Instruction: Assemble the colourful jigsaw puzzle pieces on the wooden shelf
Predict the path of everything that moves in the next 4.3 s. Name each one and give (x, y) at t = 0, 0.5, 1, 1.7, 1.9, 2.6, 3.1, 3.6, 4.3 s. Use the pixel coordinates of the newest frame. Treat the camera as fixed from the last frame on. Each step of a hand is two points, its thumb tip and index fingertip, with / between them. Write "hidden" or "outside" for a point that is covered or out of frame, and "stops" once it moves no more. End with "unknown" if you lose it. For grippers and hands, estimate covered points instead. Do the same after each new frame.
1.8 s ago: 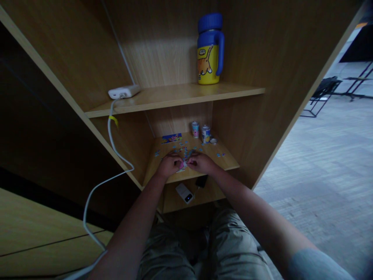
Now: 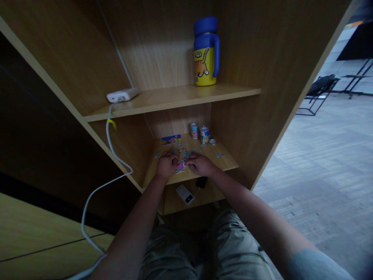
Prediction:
left hand: (175, 159)/(178, 161) (165, 160)/(166, 157) unknown
right hand: (189, 165)/(186, 167) (193, 160)/(193, 158) (194, 160)/(195, 157) (194, 160)/(194, 158) (194, 160)/(194, 158) (194, 160)/(195, 158) (202, 156)/(202, 155) (202, 157)/(204, 154) (197, 160)/(200, 159)

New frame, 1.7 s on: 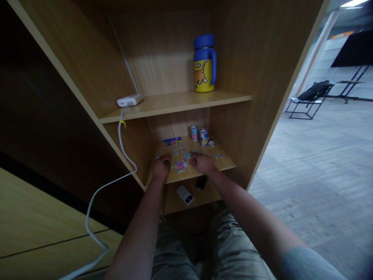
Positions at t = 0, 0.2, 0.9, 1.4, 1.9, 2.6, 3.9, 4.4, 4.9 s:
small blue patterned jigsaw piece: hidden hidden hidden hidden (200, 154) (196, 159) (186, 164) stops
left hand: (167, 164)/(171, 161) (166, 164)/(171, 159) (163, 163)/(166, 159) (165, 163)/(168, 161) (166, 163)/(166, 161) (170, 162)/(171, 161) (183, 166)/(183, 167) stops
right hand: (193, 160)/(194, 158) (193, 160)/(194, 158) (194, 160)/(194, 158) (202, 157)/(202, 156) (201, 158)/(203, 155) (196, 161)/(199, 160) (188, 167)/(187, 168) (188, 168)/(187, 168) (190, 165)/(189, 166)

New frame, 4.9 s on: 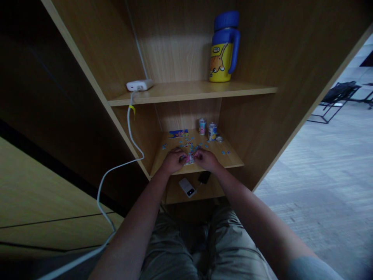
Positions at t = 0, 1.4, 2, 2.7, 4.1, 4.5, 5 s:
left hand: (188, 159)/(188, 159) (171, 153)/(171, 151) (173, 152)/(174, 151) (173, 152)/(174, 150) (183, 155)/(182, 155) (188, 159)/(185, 158) (187, 158)/(186, 158)
right hand: (195, 158)/(195, 159) (198, 156)/(196, 157) (196, 157)/(195, 151) (197, 154)/(205, 146) (199, 154)/(201, 151) (196, 157)/(197, 157) (195, 161)/(194, 160)

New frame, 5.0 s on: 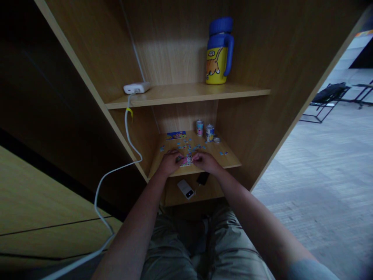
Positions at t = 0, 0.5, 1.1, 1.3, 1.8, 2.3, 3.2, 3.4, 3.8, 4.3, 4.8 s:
left hand: (186, 160)/(184, 159) (186, 160)/(184, 159) (186, 160)/(184, 159) (186, 160)/(184, 159) (172, 156)/(175, 155) (172, 157)/(175, 156) (172, 157)/(177, 152) (173, 157)/(177, 154) (172, 156)/(175, 155) (171, 156)/(172, 155) (170, 160)/(173, 159)
right hand: (193, 162)/(192, 161) (193, 162)/(193, 162) (192, 162)/(192, 163) (192, 162)/(192, 163) (193, 160)/(192, 161) (196, 159)/(193, 161) (206, 157)/(204, 158) (205, 158)/(203, 158) (203, 158)/(200, 159) (199, 154)/(196, 156) (199, 155)/(196, 157)

